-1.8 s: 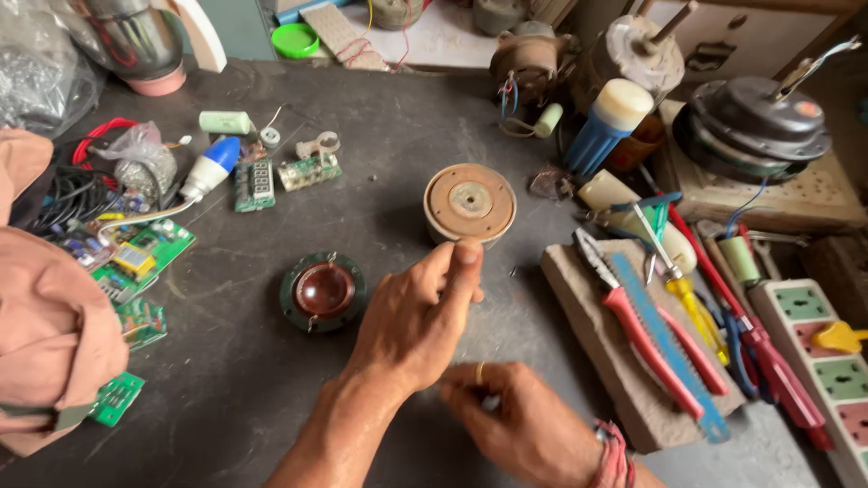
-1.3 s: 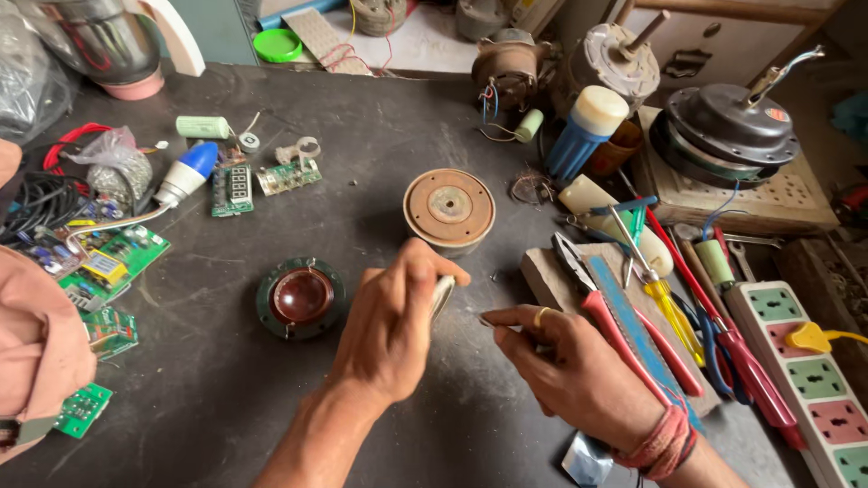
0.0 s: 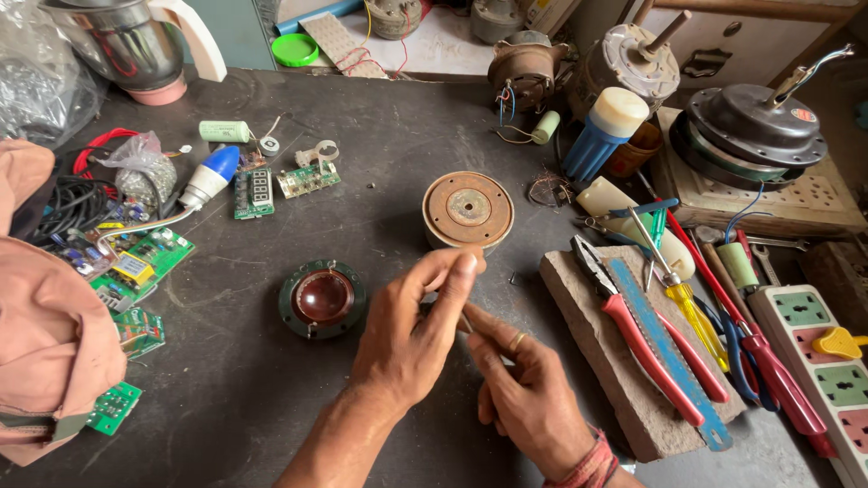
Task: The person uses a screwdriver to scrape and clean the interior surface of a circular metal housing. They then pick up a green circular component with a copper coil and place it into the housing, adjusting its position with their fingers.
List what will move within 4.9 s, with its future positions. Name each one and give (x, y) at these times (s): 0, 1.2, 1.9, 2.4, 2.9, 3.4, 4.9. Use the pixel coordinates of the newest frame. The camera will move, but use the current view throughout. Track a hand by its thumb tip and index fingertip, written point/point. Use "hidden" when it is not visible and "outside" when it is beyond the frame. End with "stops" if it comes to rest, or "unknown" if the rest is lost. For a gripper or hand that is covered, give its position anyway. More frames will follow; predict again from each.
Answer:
circular metal housing: (458, 314) (459, 309) (459, 313) (460, 313) (457, 306) (456, 298) (447, 296)
screwdriver with opaque yellow handle: (475, 333) hidden hidden hidden hidden (464, 321) (521, 355)
left hand: (462, 266)/(473, 263) (447, 252)/(473, 286) (440, 258)/(472, 289) (443, 261)/(474, 292) (438, 248)/(471, 283) (440, 239)/(473, 286) (436, 245)/(465, 278)
right hand: (470, 342)/(464, 309) (454, 388)/(438, 379) (456, 376)/(449, 371) (456, 384)/(447, 379) (476, 357)/(464, 339) (490, 357)/(469, 332) (495, 355)/(485, 334)

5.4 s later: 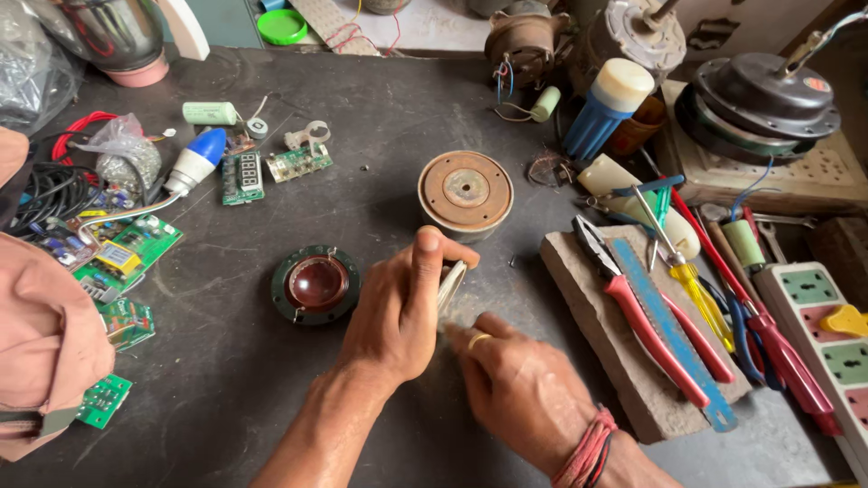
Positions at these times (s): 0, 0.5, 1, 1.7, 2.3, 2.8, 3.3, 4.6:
left hand: (423, 229)/(466, 260) (430, 239)/(469, 271) (421, 237)/(467, 269) (414, 228)/(464, 263) (415, 227)/(464, 263) (414, 233)/(461, 268) (415, 241)/(462, 270) (447, 265)/(465, 261)
right hand: (464, 365)/(439, 341) (464, 354)/(452, 344) (465, 356)/(455, 346) (461, 358)/(454, 350) (464, 356)/(455, 347) (447, 373)/(433, 357) (445, 364)/(445, 363) (517, 307)/(505, 294)

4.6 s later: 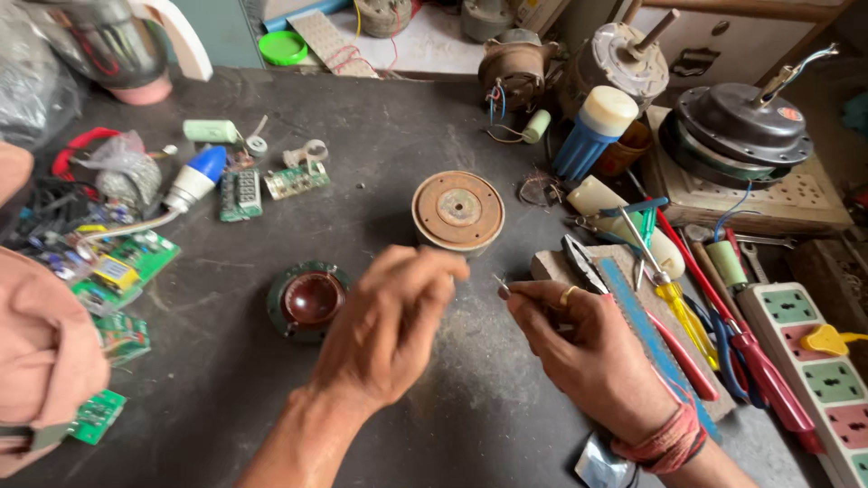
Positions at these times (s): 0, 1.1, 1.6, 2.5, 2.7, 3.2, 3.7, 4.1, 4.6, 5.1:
screwdriver with opaque yellow handle: hidden (510, 416) (440, 388) (443, 397) (446, 383) (506, 410) (605, 361) (561, 344) (548, 376) (549, 389)
left hand: (447, 278)/(464, 275) (456, 313)/(418, 305) (458, 311)/(420, 304) (460, 313)/(425, 310) (460, 309)/(424, 304) (462, 311)/(429, 308) (459, 296)/(419, 294) (453, 291)/(421, 298) stops
right hand: (515, 319)/(504, 306) (478, 420)/(461, 394) (472, 422)/(448, 393) (451, 412)/(437, 401) (472, 415)/(459, 398) (481, 401)/(459, 371) (583, 309)/(544, 302) (519, 352)/(500, 345) (495, 378)/(487, 361) (493, 387)/(478, 367)

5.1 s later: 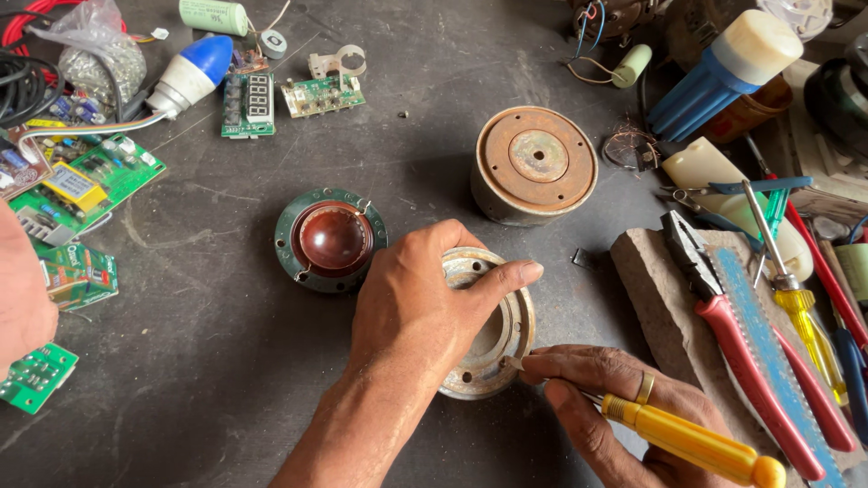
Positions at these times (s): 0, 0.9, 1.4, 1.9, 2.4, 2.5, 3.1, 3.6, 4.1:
screwdriver with opaque yellow handle: (644, 422) (643, 429) (631, 430) (650, 438) (618, 454) (618, 447) (624, 447) (628, 460) (616, 471)
left hand: (538, 271)/(481, 274) (545, 280)/(485, 273) (539, 289)/(485, 263) (548, 280)/(493, 276) (552, 287)/(491, 275) (549, 290)/(492, 276) (551, 284)/(495, 269) (553, 289)/(499, 273) (557, 289)/(499, 269)
right hand: (561, 403)/(541, 372) (555, 409)/(538, 381) (551, 407)/(530, 377) (568, 416)/(559, 385) (552, 431)/(531, 398) (550, 433)/(528, 401) (565, 437)/(534, 394) (553, 440)/(532, 411) (550, 441)/(524, 399)

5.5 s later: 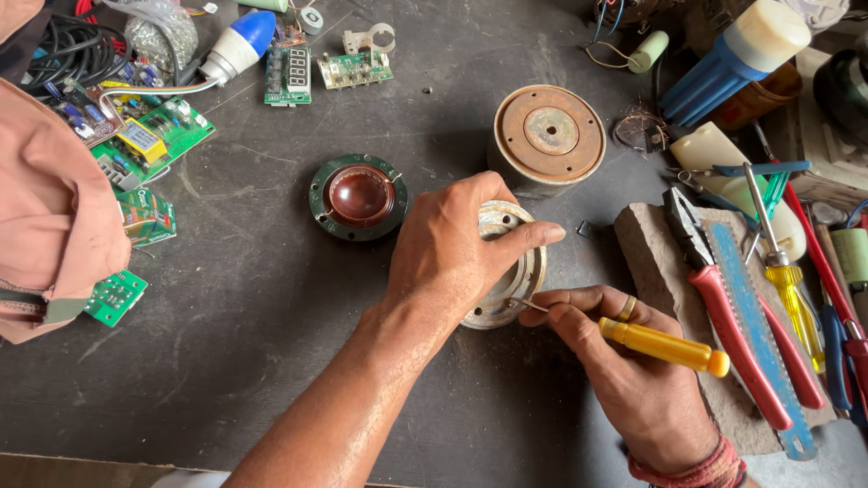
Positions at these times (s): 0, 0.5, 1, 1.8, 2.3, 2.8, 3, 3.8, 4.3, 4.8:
circular metal housing: (500, 267) (500, 267) (497, 269) (548, 226) (483, 251) (475, 255) (479, 254) (489, 249) (479, 264) (489, 264)
screwdriver with opaque yellow handle: (627, 335) (623, 340) (614, 353) (664, 350) (674, 353) (610, 328) (598, 323) (589, 323) (644, 319) (612, 341)
left hand: (561, 232)/(514, 218) (560, 233)/(512, 222) (559, 236)/(512, 219) (573, 239)/(547, 215) (539, 207)/(490, 201) (522, 205)/(482, 200) (524, 201)/(481, 204) (534, 199)/(491, 195) (488, 173)/(481, 208) (476, 157)/(476, 216)
right hand: (564, 313)/(539, 306) (558, 319)/(537, 312) (545, 335)/(533, 314) (594, 315)/(577, 293) (591, 314)/(573, 294) (554, 300)/(532, 300) (542, 296)/(521, 294) (528, 302)/(523, 288) (587, 284)/(552, 277) (555, 311)/(542, 290)

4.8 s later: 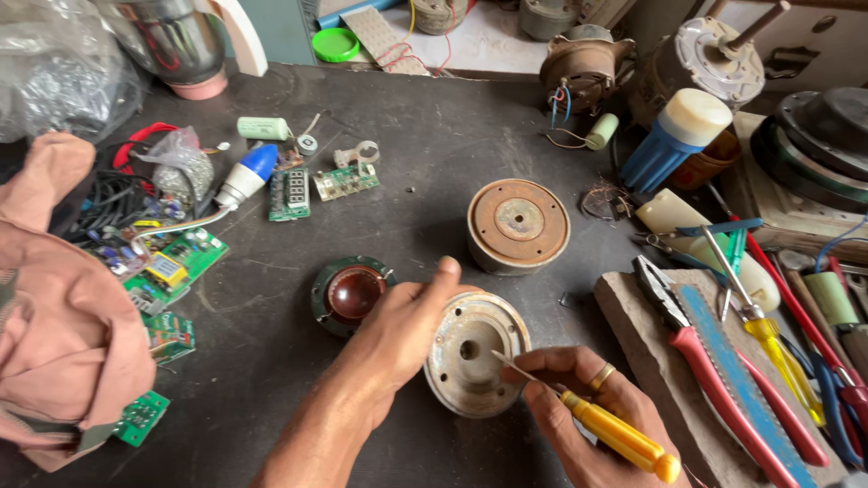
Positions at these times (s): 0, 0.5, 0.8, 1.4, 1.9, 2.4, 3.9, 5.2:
circular metal housing: (473, 352) (495, 363) (489, 370) (491, 365) (491, 371) (492, 377) (485, 384) (496, 400)
screwdriver with opaque yellow handle: (591, 416) (561, 431) (597, 417) (602, 427) (598, 429) (597, 424) (617, 415) (632, 409)
left hand: (448, 265)/(459, 307) (499, 301)/(501, 353) (492, 296)/(470, 352) (499, 298)/(484, 312) (504, 304)/(488, 320) (516, 308)/(499, 311) (517, 308)/(502, 325) (525, 323)/(512, 340)
right hand: (536, 392)/(524, 372) (511, 411)/(496, 374) (534, 397)/(522, 372) (550, 399)/(542, 368) (541, 395)/(533, 362) (544, 399)/(531, 364) (581, 405)/(569, 388) (593, 395)/(576, 379)

